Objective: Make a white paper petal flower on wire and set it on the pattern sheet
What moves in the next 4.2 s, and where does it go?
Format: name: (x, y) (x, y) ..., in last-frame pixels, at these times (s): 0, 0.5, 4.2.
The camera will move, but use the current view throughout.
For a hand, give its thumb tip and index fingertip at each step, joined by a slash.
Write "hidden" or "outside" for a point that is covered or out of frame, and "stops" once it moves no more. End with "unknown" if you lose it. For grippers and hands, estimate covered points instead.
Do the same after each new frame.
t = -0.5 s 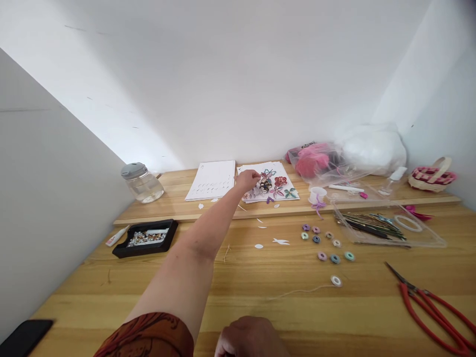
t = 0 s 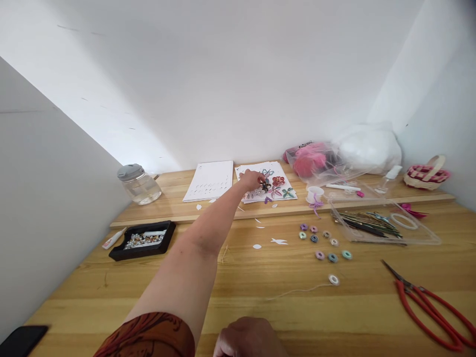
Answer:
left hand: (261, 188)/(266, 183) (260, 181)/(261, 182) outside
right hand: outside outside (219, 341)/(225, 349)

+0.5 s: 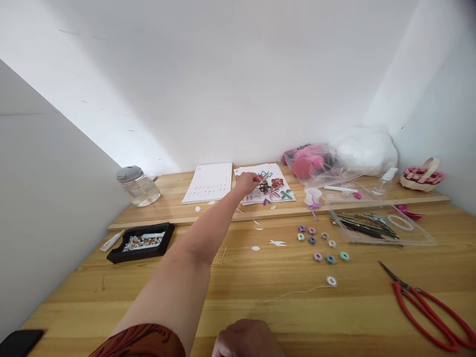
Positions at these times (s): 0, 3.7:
left hand: (259, 183)/(260, 183) outside
right hand: outside (217, 344)/(223, 351)

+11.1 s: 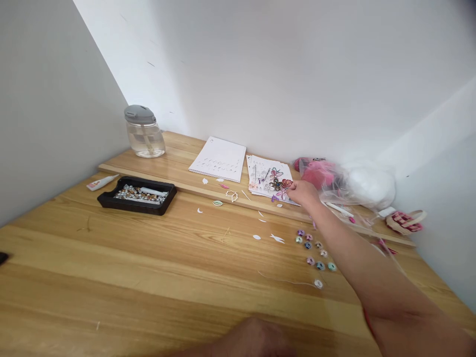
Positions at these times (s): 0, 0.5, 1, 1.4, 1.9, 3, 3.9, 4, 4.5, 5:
pink and purple petal flower: (283, 195) (283, 195) (283, 195) (282, 192) (279, 206) (253, 297) (250, 298) (253, 297) (257, 304) (256, 290)
left hand: outside outside outside outside (269, 283)/(270, 279) (273, 294)/(267, 287) (278, 298)/(272, 290) (279, 301)/(273, 292) (264, 277)/(273, 279) (252, 263)/(267, 272)
right hand: (289, 193)/(289, 194) (294, 187)/(293, 188) (282, 190)/(280, 188) (283, 187)/(281, 188) (284, 199)/(285, 200) (268, 275)/(269, 279) (268, 283)/(265, 280) (268, 279)/(265, 279) (279, 281)/(277, 271) (273, 286)/(274, 268)

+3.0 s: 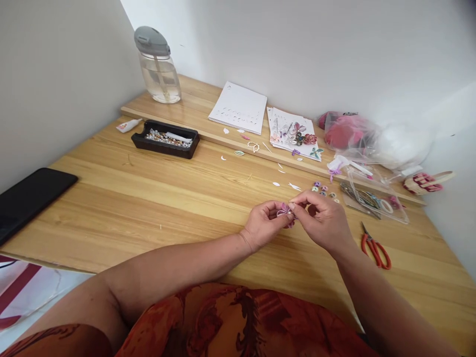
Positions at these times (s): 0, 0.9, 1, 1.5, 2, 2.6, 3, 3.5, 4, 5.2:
pink and purple petal flower: (285, 211) (282, 212) (284, 212) (288, 214) (286, 207) (285, 202) (287, 203) (293, 204) (310, 146) (304, 147)
left hand: (299, 214)/(290, 213) (303, 216)/(293, 216) (303, 219)/(294, 217) (291, 202)/(295, 209) (280, 194)/(290, 203) (278, 195)/(287, 198) (279, 195)/(288, 198) (282, 197)/(283, 190) (292, 206)/(292, 200) (296, 209)/(294, 205)
right hand: (292, 205)/(292, 208) (292, 209)/(289, 207) (292, 207)/(289, 207) (302, 208)/(300, 203) (296, 212)/(296, 202) (291, 211)/(293, 203) (290, 209)/(291, 202) (303, 196)/(301, 197) (319, 142)/(318, 143) (313, 142)/(310, 143)

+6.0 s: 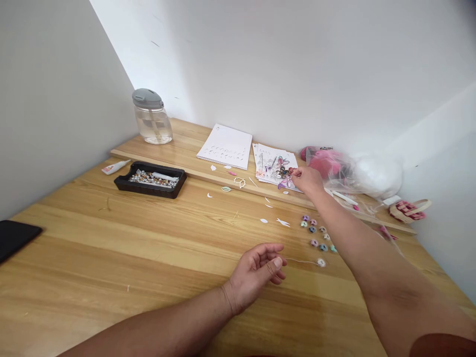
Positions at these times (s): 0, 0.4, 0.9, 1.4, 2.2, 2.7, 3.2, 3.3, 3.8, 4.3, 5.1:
green and white petal flower: (301, 185) (301, 185) (301, 185) (301, 185) (301, 185) (301, 185) (301, 185) (300, 186) (302, 231) (292, 276) (290, 284)
left hand: (283, 259)/(283, 249) (283, 260)/(283, 248) (283, 260)/(283, 249) (282, 261)/(282, 248) (281, 263)/(282, 249) (282, 263)/(282, 250) (281, 263)/(282, 249) (282, 263)/(282, 250) (282, 258)/(277, 256) (296, 284)/(286, 272) (295, 286)/(285, 282)
right hand: (293, 177)/(293, 177) (295, 178)/(293, 178) (309, 174)/(307, 176) (306, 185)/(305, 183) (310, 184)/(310, 183) (319, 186)/(316, 187) (303, 184)/(299, 182) (305, 183)/(300, 182) (304, 226)/(305, 227) (294, 271)/(295, 272) (292, 276)/(297, 283)

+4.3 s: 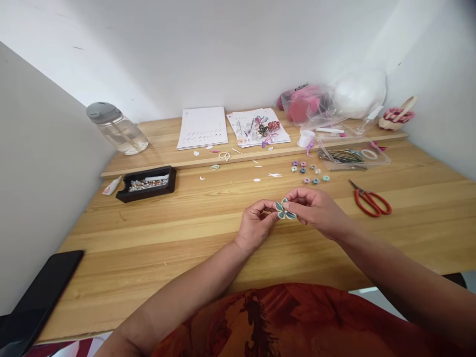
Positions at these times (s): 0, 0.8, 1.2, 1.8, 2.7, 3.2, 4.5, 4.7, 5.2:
green and white petal flower: (285, 210) (285, 217) (285, 214) (284, 213) (286, 217) (287, 217) (287, 219) (289, 224) (293, 231)
left hand: (287, 213)/(280, 209) (285, 215)/(280, 217) (287, 216)/(282, 216) (287, 217)/(283, 218) (287, 220)/(285, 221) (288, 221)/(286, 222) (289, 222)/(288, 223) (292, 225)/(291, 225) (295, 233)/(292, 229)
right hand: (281, 204)/(286, 206) (282, 209)/(290, 213) (288, 206)/(290, 209) (289, 207)/(287, 205) (286, 207)/(289, 210) (289, 206)/(286, 205) (286, 210)/(278, 208) (284, 215)/(276, 218) (281, 219)/(281, 224)

